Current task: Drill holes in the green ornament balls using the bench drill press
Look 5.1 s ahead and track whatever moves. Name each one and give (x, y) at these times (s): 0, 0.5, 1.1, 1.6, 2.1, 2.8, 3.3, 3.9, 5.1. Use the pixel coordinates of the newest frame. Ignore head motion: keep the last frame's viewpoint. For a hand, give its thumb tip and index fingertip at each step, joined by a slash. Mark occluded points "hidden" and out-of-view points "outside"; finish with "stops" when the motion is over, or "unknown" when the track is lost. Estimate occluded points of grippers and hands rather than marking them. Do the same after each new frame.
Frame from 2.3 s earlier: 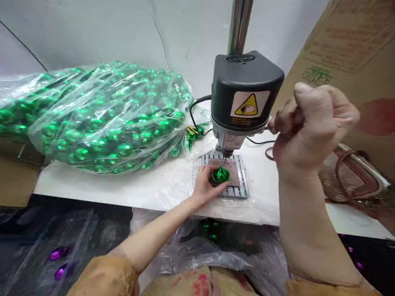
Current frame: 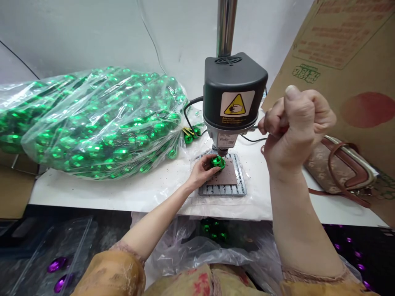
shiny green ornament ball: (218, 163) (221, 167) (221, 167) (222, 168) (222, 168) (216, 177) hidden hidden hidden
shiny green ornament ball: (188, 139) (188, 139) (188, 139) (188, 139) (188, 139) (188, 139) (188, 139) (189, 139) (219, 164)
drill press feed lever: (262, 126) (263, 127) (262, 131) (261, 135) (259, 138) (262, 127) stops
left hand: (221, 167)/(217, 156) (227, 174)/(220, 160) (226, 174)/(219, 160) (226, 175)/(219, 161) (226, 176)/(219, 161) (224, 184)/(215, 171) (202, 179)/(209, 174) (194, 145)/(193, 136) (220, 167)/(216, 155)
right hand: (288, 90)/(289, 126) (289, 91)/(290, 126) (286, 105)/(282, 139) (277, 130)/(286, 156) (269, 144)/(282, 165) (286, 89)/(288, 126) (289, 95)/(287, 129) (285, 100)/(283, 134) (292, 98)/(286, 134)

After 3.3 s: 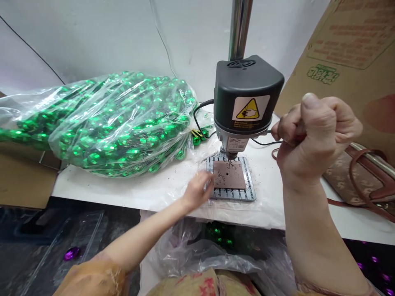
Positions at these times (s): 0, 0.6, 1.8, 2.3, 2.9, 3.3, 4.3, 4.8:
shiny green ornament ball: (196, 140) (198, 140) (227, 167) (230, 170) (230, 170) (230, 171) (232, 226) hidden
drill press feed lever: (276, 132) (277, 132) (277, 133) (278, 133) (274, 139) (274, 141) (276, 130) (274, 131)
left hand: (209, 181)/(217, 177) (202, 147)/(201, 138) (228, 170)/(224, 158) (234, 177)/(227, 163) (233, 178)/(227, 163) (233, 178)/(227, 163) (238, 237)/(232, 214) (201, 148)/(204, 145)
right hand: (308, 99)/(304, 134) (303, 104)/(299, 139) (311, 102)/(303, 139) (307, 104)/(301, 140) (292, 136)/(301, 162) (287, 147)/(295, 169) (304, 98)/(305, 135) (304, 101)/(306, 135)

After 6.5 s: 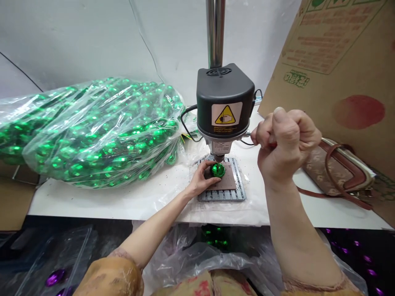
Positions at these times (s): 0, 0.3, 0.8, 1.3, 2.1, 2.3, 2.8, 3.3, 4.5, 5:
shiny green ornament ball: (217, 170) (219, 171) (218, 172) (219, 171) (222, 208) (221, 243) hidden hidden hidden hidden
shiny green ornament ball: hidden hidden hidden hidden hidden hidden (176, 154) (188, 143) (210, 167) (218, 172)
drill press feed lever: (255, 136) (255, 136) (255, 139) (254, 144) (254, 133) (253, 133) (252, 134) (251, 133) (256, 136) (256, 136)
left hand: (222, 178)/(216, 163) (223, 178)/(217, 165) (223, 179)/(216, 165) (223, 180)/(216, 166) (230, 220)/(222, 200) (227, 256)/(228, 232) (178, 157)/(173, 150) (188, 153)/(191, 152) (213, 170)/(205, 163) (224, 179)/(216, 165)
right hand: (277, 110)/(274, 141) (276, 112)/(276, 143) (272, 131)/(277, 157) (264, 148)/(274, 168) (272, 101)/(276, 134) (275, 104)/(276, 136) (273, 110)/(278, 139) (272, 110)/(278, 140) (277, 114)/(275, 144) (276, 114)/(276, 144)

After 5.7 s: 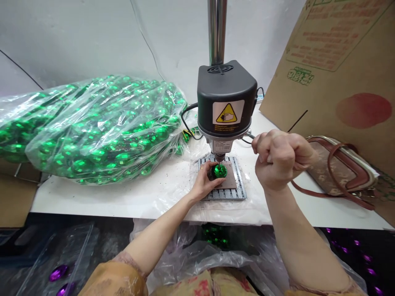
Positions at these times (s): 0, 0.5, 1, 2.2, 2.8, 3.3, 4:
shiny green ornament ball: hidden hidden hidden hidden (192, 165) (207, 164) (215, 166)
drill press feed lever: (256, 140) (255, 143) (257, 138) (253, 124) (254, 130) (257, 132) (258, 132)
left hand: (225, 179)/(218, 164) (225, 179)/(218, 164) (226, 178)/(217, 164) (192, 140)/(193, 136) (191, 161)/(188, 158) (207, 162)/(202, 156) (218, 170)/(212, 161)
right hand: (271, 136)/(278, 161) (264, 150)/(273, 169) (268, 128)/(274, 157) (271, 91)/(277, 127) (275, 96)/(280, 130) (275, 97)/(279, 131) (280, 95)/(281, 131)

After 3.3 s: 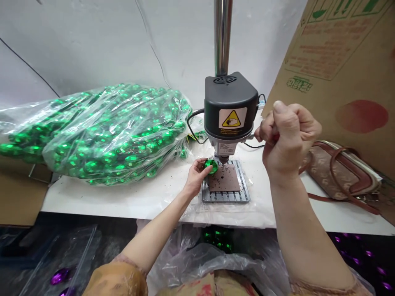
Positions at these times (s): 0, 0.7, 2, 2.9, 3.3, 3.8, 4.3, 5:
shiny green ornament ball: (211, 166) (219, 169) (223, 173) (224, 173) (228, 207) hidden hidden hidden
left hand: (211, 164)/(206, 159) (221, 172)/(216, 164) (229, 181)/(221, 167) (229, 180)/(221, 167) (235, 218)/(228, 198) (181, 170)/(175, 163) (181, 148)/(180, 154) (180, 154)/(176, 144)
right hand: (274, 105)/(279, 134) (278, 104)/(280, 134) (275, 136)/(280, 160) (268, 138)/(277, 162) (270, 100)/(278, 128) (273, 102)/(278, 131) stops

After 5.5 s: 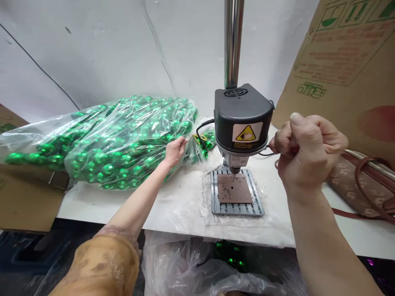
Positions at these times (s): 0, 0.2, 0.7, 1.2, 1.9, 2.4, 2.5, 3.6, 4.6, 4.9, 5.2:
shiny green ornament ball: hidden hidden hidden hidden (207, 156) (209, 154) (210, 154) (231, 180) (233, 182) stops
drill press feed lever: (273, 145) (273, 144) (275, 144) (274, 145) (275, 145) (273, 145) (273, 144) (276, 146) (275, 154) stops
left hand: (185, 140)/(185, 145) (187, 138)/(186, 138) (176, 134)/(180, 136) (187, 135)/(184, 138) (189, 161)/(191, 162) (211, 161)/(214, 156) (211, 161)/(215, 156) (235, 185)/(230, 172) (239, 190)/(232, 175) stops
right hand: (293, 116)/(299, 147) (292, 117)/(299, 147) (292, 117)/(298, 148) (292, 117)/(298, 148) (294, 117)/(299, 148) (294, 117)/(300, 148) (294, 117)/(300, 148) (298, 115)/(303, 146) (295, 148)/(300, 173) (289, 154)/(301, 177) (287, 162)/(296, 182)

